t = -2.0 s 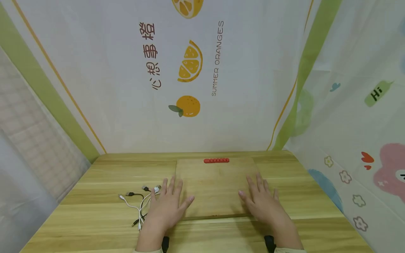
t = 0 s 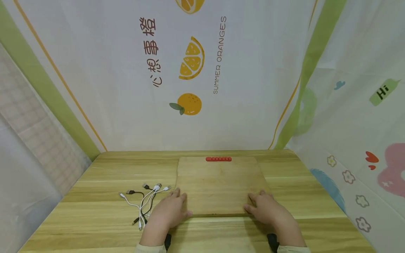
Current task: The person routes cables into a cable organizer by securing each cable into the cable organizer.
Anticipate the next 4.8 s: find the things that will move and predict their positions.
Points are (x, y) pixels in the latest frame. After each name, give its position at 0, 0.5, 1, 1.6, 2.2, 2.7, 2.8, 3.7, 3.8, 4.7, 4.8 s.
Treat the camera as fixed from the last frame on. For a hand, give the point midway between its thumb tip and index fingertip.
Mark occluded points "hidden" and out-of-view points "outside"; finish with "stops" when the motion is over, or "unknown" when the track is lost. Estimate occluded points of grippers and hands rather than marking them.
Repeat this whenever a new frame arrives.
left hand: (186, 205) (186, 205) (184, 205) (164, 200) (144, 197) (143, 202) (142, 203) (141, 204) (141, 204) (140, 206) (139, 207)
right hand: (243, 201) (243, 202) (235, 197) (217, 187) (185, 183) (169, 183) (167, 184) (164, 191) (164, 191) (158, 188) (158, 186)

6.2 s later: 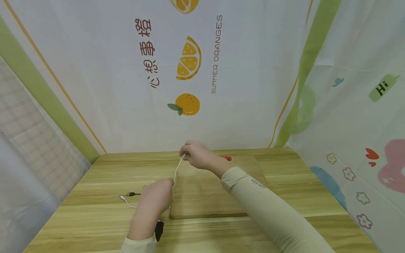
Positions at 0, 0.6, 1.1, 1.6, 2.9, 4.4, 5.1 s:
short white USB cable: (176, 172) (195, 165) (205, 163) (212, 166) stops
left hand: (168, 189) (187, 184) (197, 184) (210, 187) (214, 178) stops
right hand: (178, 158) (196, 151) (206, 150) (210, 152) (209, 154) stops

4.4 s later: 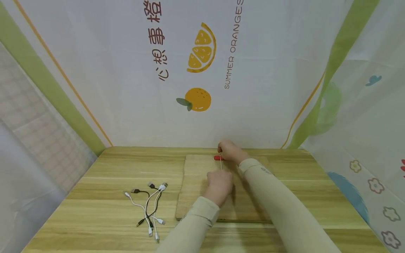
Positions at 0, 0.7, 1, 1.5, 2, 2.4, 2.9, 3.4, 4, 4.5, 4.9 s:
short white USB cable: (221, 164) (221, 166) (222, 166) (222, 173) stops
left hand: (225, 183) (224, 183) (222, 186) (201, 186) (183, 186) (168, 193) (152, 198) (145, 200) (144, 209) stops
right hand: (218, 154) (216, 153) (216, 152) (213, 146) (201, 151) (187, 159) (177, 164) (168, 168) (158, 184) (159, 190) (161, 193)

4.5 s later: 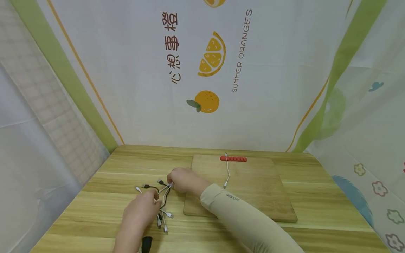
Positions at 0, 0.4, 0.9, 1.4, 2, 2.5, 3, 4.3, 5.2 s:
short white USB cable: (157, 200) (157, 200) (156, 198) (156, 192) (155, 182) (155, 181) (156, 181) (216, 166) (234, 165)
left hand: (156, 202) (156, 201) (156, 199) (157, 194) (154, 187) (151, 189) (152, 191) (214, 188) (229, 188)
right hand: (168, 186) (170, 188) (165, 183) (157, 174) (156, 166) (162, 171) (164, 167) (209, 139) (227, 145)

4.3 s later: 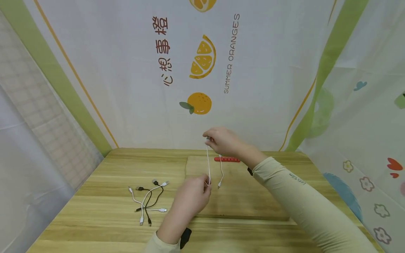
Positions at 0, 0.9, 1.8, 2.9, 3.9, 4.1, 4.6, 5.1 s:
short white USB cable: (209, 167) (227, 165) (226, 166) (223, 166) (223, 166) (223, 166) (223, 166) (223, 170)
left hand: (206, 188) (222, 187) (227, 184) (222, 182) (221, 184) (221, 184) (217, 181) (199, 170)
right hand: (201, 140) (221, 146) (224, 153) (222, 155) (224, 158) (223, 156) (220, 152) (222, 156)

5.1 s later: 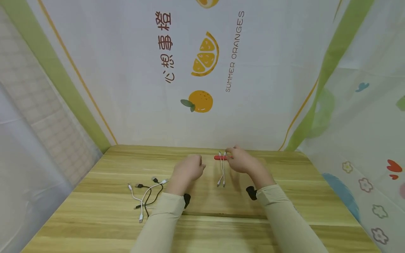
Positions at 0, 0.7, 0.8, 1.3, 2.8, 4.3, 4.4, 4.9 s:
short black USB cable: (156, 197) (156, 197) (156, 197) (156, 197) (156, 197) (155, 187) (154, 187) (151, 177)
left hand: (200, 169) (190, 190) (188, 190) (179, 189) (140, 212) (136, 204) (137, 197) (139, 195)
right hand: (223, 155) (223, 177) (221, 179) (217, 177) (160, 185) (156, 188) (157, 185) (150, 178)

